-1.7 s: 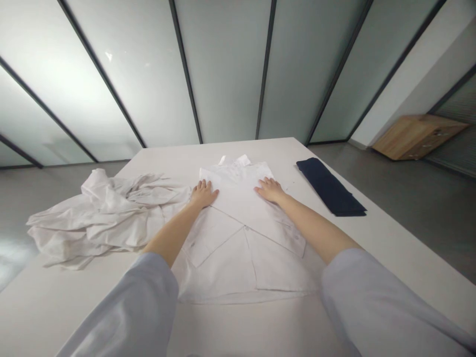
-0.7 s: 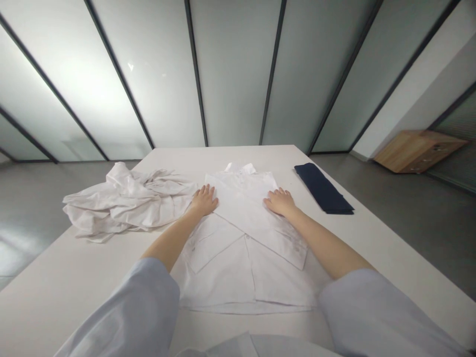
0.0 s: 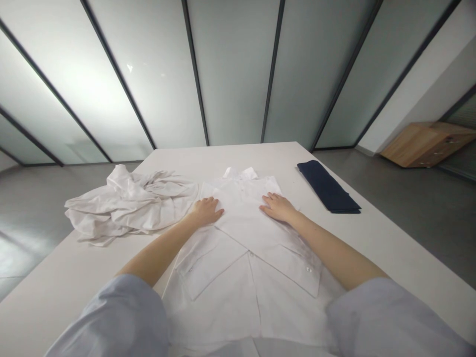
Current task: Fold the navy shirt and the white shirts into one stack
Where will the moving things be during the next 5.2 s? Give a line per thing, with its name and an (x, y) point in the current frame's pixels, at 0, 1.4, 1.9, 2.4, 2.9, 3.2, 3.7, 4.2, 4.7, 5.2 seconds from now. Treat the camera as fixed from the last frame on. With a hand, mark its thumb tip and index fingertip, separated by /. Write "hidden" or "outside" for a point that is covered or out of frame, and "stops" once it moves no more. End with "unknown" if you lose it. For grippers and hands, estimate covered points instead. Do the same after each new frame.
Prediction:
white collared shirt: (246, 248) (245, 246) (244, 247) (243, 247) (246, 246) (246, 236) (242, 209) (242, 206) stops
left hand: (222, 209)/(217, 203) (222, 176)/(225, 178) (225, 181)/(220, 172) (226, 186)/(218, 177) (234, 216)/(227, 211) (240, 215)/(228, 204) (232, 193)/(228, 190) (236, 205)/(227, 195) (230, 212)/(227, 205) (226, 221)/(225, 210)
right hand: (260, 207)/(262, 199) (261, 178)/(257, 179) (254, 179)/(256, 174) (249, 183)/(254, 177) (259, 206)/(261, 203) (253, 211)/(260, 206) (250, 193)/(256, 185) (255, 195)/(256, 192) (255, 214)/(255, 204) (258, 215)/(259, 205)

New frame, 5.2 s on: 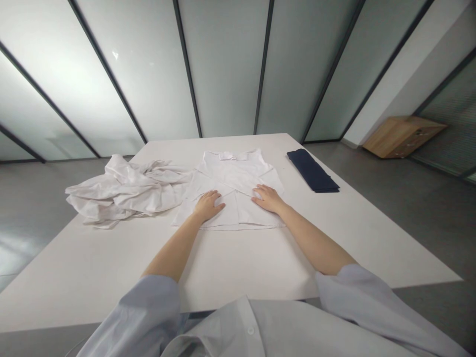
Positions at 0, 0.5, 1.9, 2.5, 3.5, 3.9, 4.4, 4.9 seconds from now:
left hand: (223, 204)/(221, 196) (223, 205)/(221, 196) (223, 204)/(222, 197) (227, 206)/(227, 208) (231, 213)/(238, 209) (234, 218)/(240, 217) (229, 208)/(227, 214) (239, 226)/(240, 210)
right hand: (252, 199)/(252, 191) (252, 200)/(253, 191) (252, 200)/(252, 192) (250, 203)/(248, 204) (244, 216)/(242, 212) (244, 211)/(243, 213) stops

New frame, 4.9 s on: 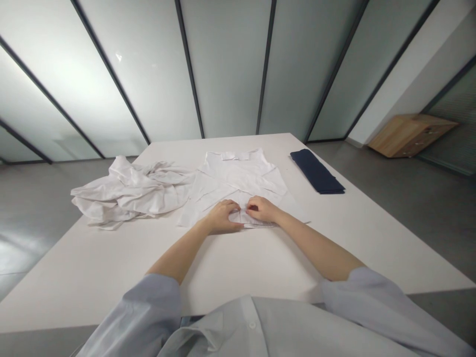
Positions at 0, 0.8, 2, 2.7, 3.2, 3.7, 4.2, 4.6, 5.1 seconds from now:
left hand: (242, 228)/(242, 211) (238, 217)/(238, 219) (202, 216)/(215, 208) (191, 186)/(196, 183) (203, 166)/(203, 167) (199, 163)/(195, 161) (239, 182)/(231, 175) (219, 180)/(210, 175) (235, 193)/(233, 191)
right hand: (247, 211)/(248, 213) (243, 225)/(246, 215) (277, 218)/(262, 211) (303, 174)/(302, 176) (273, 158)/(275, 162) (281, 153)/(281, 152) (241, 180)/(244, 174) (260, 177)/(264, 172) (243, 186)/(241, 181)

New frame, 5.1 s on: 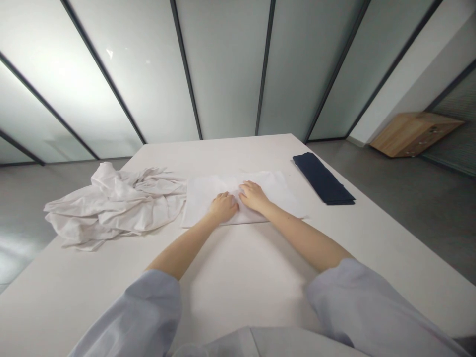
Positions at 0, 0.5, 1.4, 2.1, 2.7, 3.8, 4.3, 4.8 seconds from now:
white collared shirt: (238, 196) (239, 190) (239, 189) (238, 188) (236, 193) (244, 207) stops
left hand: (233, 204)/(231, 200) (236, 196)/(232, 189) (236, 200)/(226, 190) (219, 200)/(209, 190) (220, 211)/(217, 199) (232, 202)/(229, 195) (218, 197)/(214, 196) (221, 193)/(208, 182)
right hand: (242, 194)/(240, 189) (237, 191)/(234, 188) (241, 197)/(245, 188) (268, 193)/(273, 184) (273, 183)/(274, 177) (263, 181)/(258, 181) (265, 190)/(266, 189) (261, 191)/(262, 179)

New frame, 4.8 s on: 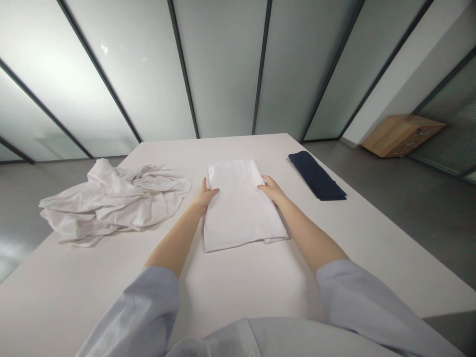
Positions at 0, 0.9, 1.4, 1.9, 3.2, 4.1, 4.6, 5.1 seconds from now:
white collared shirt: (239, 202) (237, 209) (235, 206) (236, 201) (230, 184) (231, 188) (231, 189) (232, 191)
left hand: (219, 189)/(205, 179) (218, 198)/(217, 189) (217, 192)/(218, 191) (216, 189)/(215, 186) (204, 202)/(210, 193) (207, 201)/(212, 195) (205, 193)/(204, 199) (203, 191)/(203, 194)
right hand: (258, 187)/(259, 176) (262, 193)/(254, 183) (261, 192)/(254, 184) (262, 183)/(257, 182) (259, 198)/(252, 195) (256, 200)/(251, 194) (260, 188)/(257, 188) (259, 187)/(260, 188)

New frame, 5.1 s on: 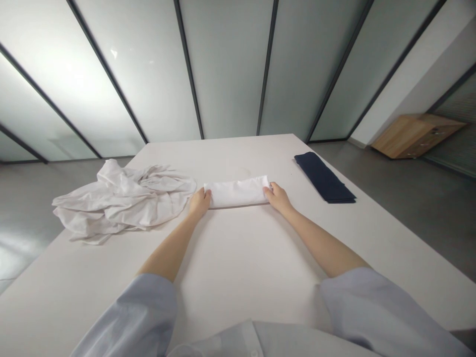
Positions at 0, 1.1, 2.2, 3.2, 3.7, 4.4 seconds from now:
white collared shirt: (237, 192) (239, 196) (246, 193) (271, 188) (320, 168) (323, 173)
left hand: (208, 191)/(208, 195) (238, 190)/(233, 184) (203, 187)/(203, 184) (205, 189)/(204, 185) (205, 192)/(204, 186) (207, 194)/(203, 186)
right hand: (264, 188)/(265, 189) (241, 189)/(240, 186) (247, 192)/(255, 187) (277, 185)/(279, 181) (320, 159)/(326, 162) (325, 171)/(336, 173)

